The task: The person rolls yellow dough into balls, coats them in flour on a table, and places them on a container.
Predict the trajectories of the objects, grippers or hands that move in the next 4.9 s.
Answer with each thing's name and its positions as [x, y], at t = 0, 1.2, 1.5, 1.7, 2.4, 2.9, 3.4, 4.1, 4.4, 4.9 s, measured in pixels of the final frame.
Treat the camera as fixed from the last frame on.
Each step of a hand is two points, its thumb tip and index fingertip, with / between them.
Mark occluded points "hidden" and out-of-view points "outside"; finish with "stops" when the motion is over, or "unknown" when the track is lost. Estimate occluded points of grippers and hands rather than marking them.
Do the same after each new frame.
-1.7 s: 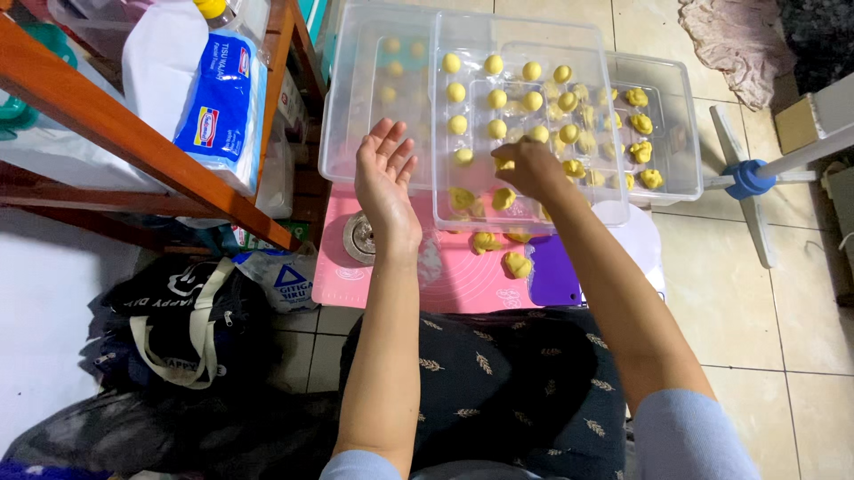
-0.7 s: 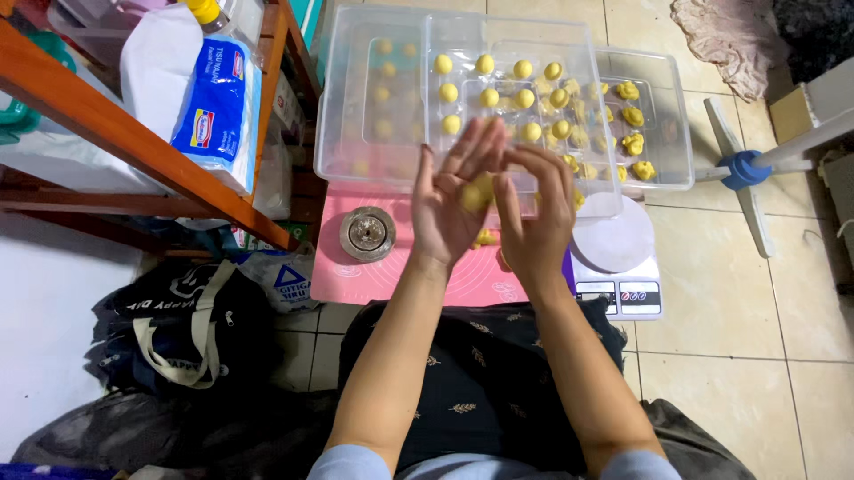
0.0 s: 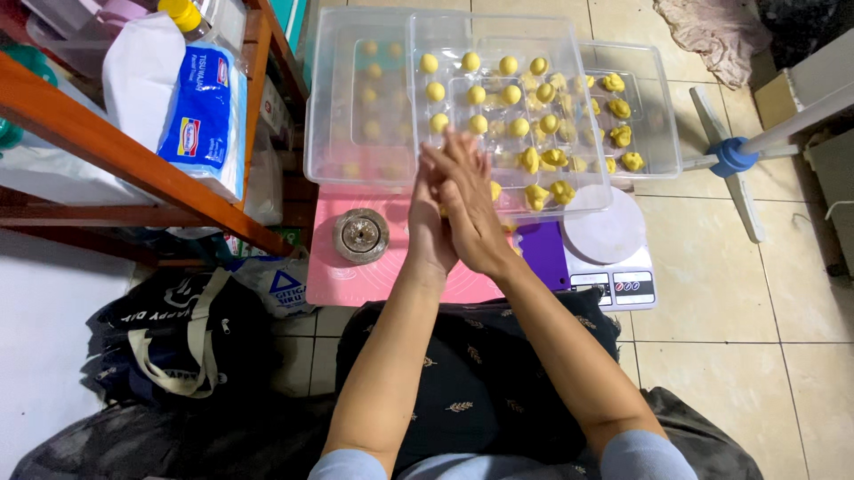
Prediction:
yellow dough piece: hidden [458, 174] [450, 193] [455, 200] hidden hidden hidden hidden hidden hidden
left hand: [424, 143]/[461, 132] [433, 146]/[477, 125] [427, 149]/[466, 121] [429, 148]/[477, 122] [454, 176]/[512, 160] [434, 159]/[486, 155] [421, 164]/[483, 141] [417, 171]/[481, 150] [414, 173]/[482, 148] [449, 164]/[530, 160]
right hand: [502, 156]/[493, 130] [463, 190]/[467, 163] [451, 210]/[466, 203] [514, 182]/[499, 177] [451, 194]/[450, 183] [448, 211]/[446, 199] [424, 245]/[425, 229] [444, 219]/[441, 205] [448, 222]/[449, 212] [443, 231]/[447, 207]

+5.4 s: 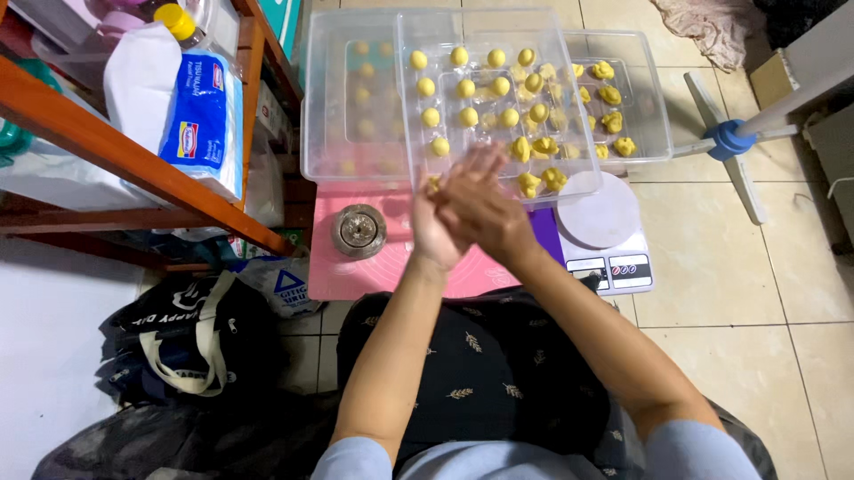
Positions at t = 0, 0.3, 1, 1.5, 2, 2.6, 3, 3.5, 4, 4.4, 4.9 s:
yellow dough piece: hidden hidden [470, 201] [448, 235] [468, 201] [467, 207] [468, 205] [443, 225] [461, 205] [450, 228] [469, 205]
left hand: [409, 163]/[469, 132] [418, 164]/[477, 142] [434, 161]/[487, 153] [409, 161]/[468, 132] [443, 166]/[510, 147] [428, 161]/[479, 143] [412, 150]/[464, 153] [394, 164]/[452, 130] [449, 162]/[511, 148] [428, 162]/[496, 142] [431, 152]/[486, 148]
right hand: [434, 213]/[435, 190] [438, 210]/[441, 189] [443, 197]/[447, 172] [418, 241]/[419, 216] [432, 230]/[442, 199] [437, 201]/[442, 178] [432, 193]/[440, 163] [424, 230]/[429, 206] [425, 226]/[428, 199] [415, 231]/[424, 199] [443, 202]/[448, 170]

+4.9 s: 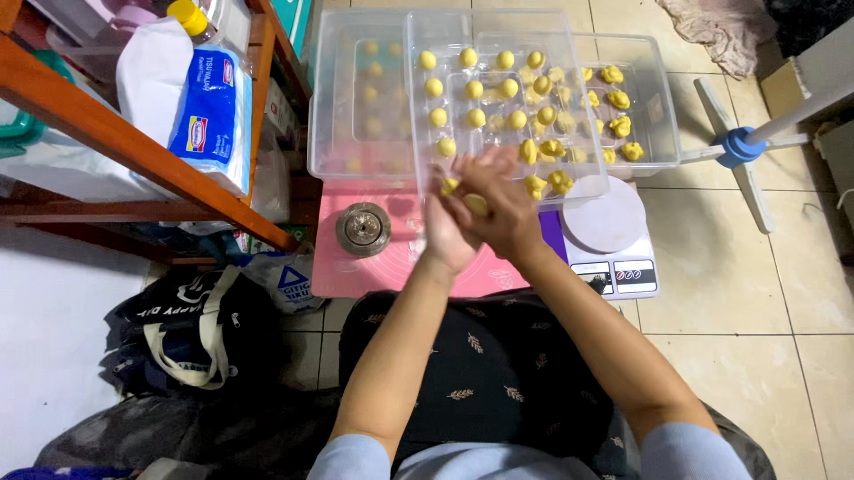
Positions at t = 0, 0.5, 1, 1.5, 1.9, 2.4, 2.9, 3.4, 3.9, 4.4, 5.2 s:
yellow dough piece: [475, 204] [456, 227] [474, 200] [461, 227] [463, 226] [478, 202] [468, 227] [482, 206] [469, 232] [484, 211] [467, 238]
left hand: [438, 150]/[493, 148] [421, 158]/[486, 128] [438, 155]/[498, 142] [439, 179]/[483, 130] [416, 160]/[474, 131] [455, 164]/[522, 150] [419, 167]/[480, 139] [459, 167]/[529, 157] [422, 170]/[478, 140] [427, 162]/[490, 141] [429, 168]/[493, 141]
right hand: [449, 201]/[455, 168] [422, 232]/[435, 194] [451, 197]/[461, 161] [427, 236]/[438, 198] [436, 233]/[442, 204] [437, 225]/[447, 197] [443, 238]/[449, 206] [443, 224]/[453, 195] [445, 242]/[451, 212] [449, 201]/[462, 169] [433, 246]/[439, 215]

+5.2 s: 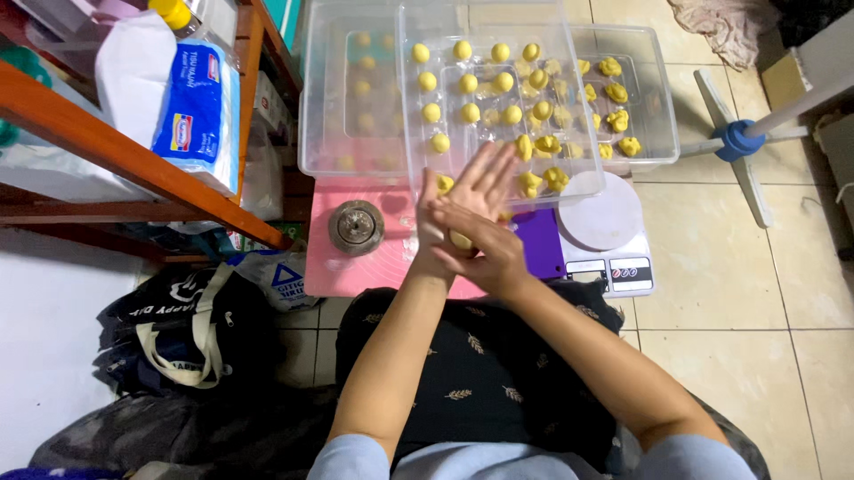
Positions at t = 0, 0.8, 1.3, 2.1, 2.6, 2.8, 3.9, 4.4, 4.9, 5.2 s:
yellow dough piece: [462, 239] [474, 207] [454, 223] [460, 200] [489, 171] [492, 169] [493, 176] [491, 173] [488, 177] [483, 174]
left hand: [423, 166]/[488, 139] [421, 163]/[494, 141] [420, 157]/[487, 133] [416, 138]/[475, 113] [471, 161]/[493, 169] [487, 144]/[505, 156] [469, 150]/[498, 160] [479, 159]/[488, 145] [471, 151]/[501, 162] [474, 155]/[491, 145]
right hand: [427, 246]/[432, 216] [440, 211]/[458, 169] [414, 240]/[423, 192] [453, 220]/[454, 182] [484, 186]/[490, 148] [482, 187]/[496, 138] [501, 168]/[494, 151] [519, 164]/[516, 134] [497, 169]/[491, 156] [519, 160]/[517, 132]

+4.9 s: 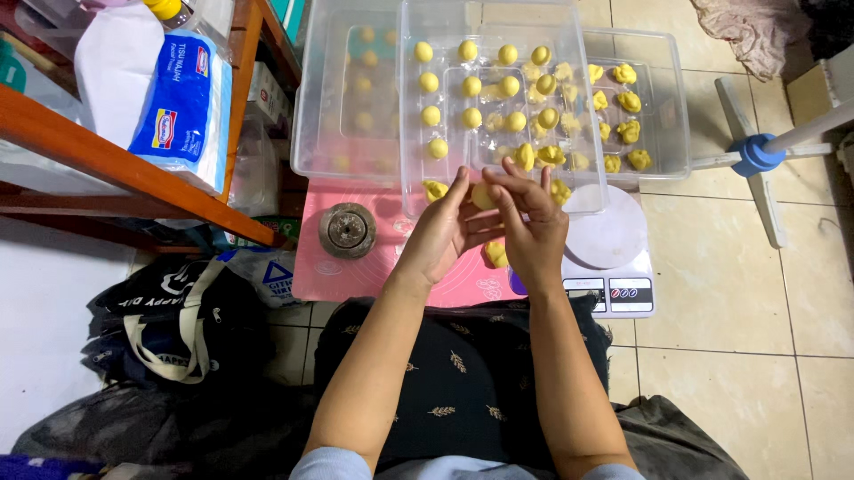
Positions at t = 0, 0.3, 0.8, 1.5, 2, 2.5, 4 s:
yellow dough piece: [483, 195] [479, 189] [485, 188] [472, 185] [477, 183] [491, 172] [409, 254]
left hand: [466, 166]/[499, 178] [470, 171]/[489, 160] [475, 174]/[493, 155] [468, 168]/[488, 152] [443, 172]/[481, 145] [463, 168]/[483, 145] [294, 136]/[355, 110]
right hand: [492, 187]/[487, 173] [515, 180]/[514, 151] [488, 188]/[498, 180] [491, 193]/[501, 180] [493, 185]/[495, 181] [504, 179]/[498, 167] [408, 254]/[405, 253]

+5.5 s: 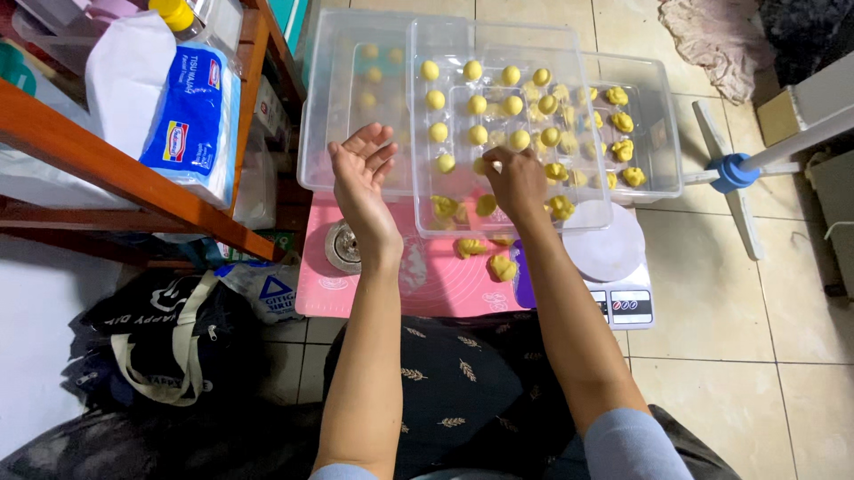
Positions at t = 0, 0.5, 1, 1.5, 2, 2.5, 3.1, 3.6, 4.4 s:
yellow dough piece: [531, 173] [531, 173] [531, 173] [531, 173] [526, 160] [519, 143] hidden hidden hidden
left hand: [330, 149]/[375, 129] [334, 146]/[381, 127] [347, 145]/[393, 128] [349, 143]/[395, 129] [367, 141]/[412, 128] [433, 147]/[465, 141] [414, 173]/[482, 142] [458, 187]/[507, 175] [413, 186]/[490, 166]
right hand: [489, 168]/[487, 159] [480, 155]/[479, 144] [439, 168]/[439, 158] [444, 158]/[446, 144] [526, 173]/[527, 162] [532, 144]/[534, 125] [421, 268]/[409, 253] [431, 217]/[430, 203] [430, 261]/[430, 248]

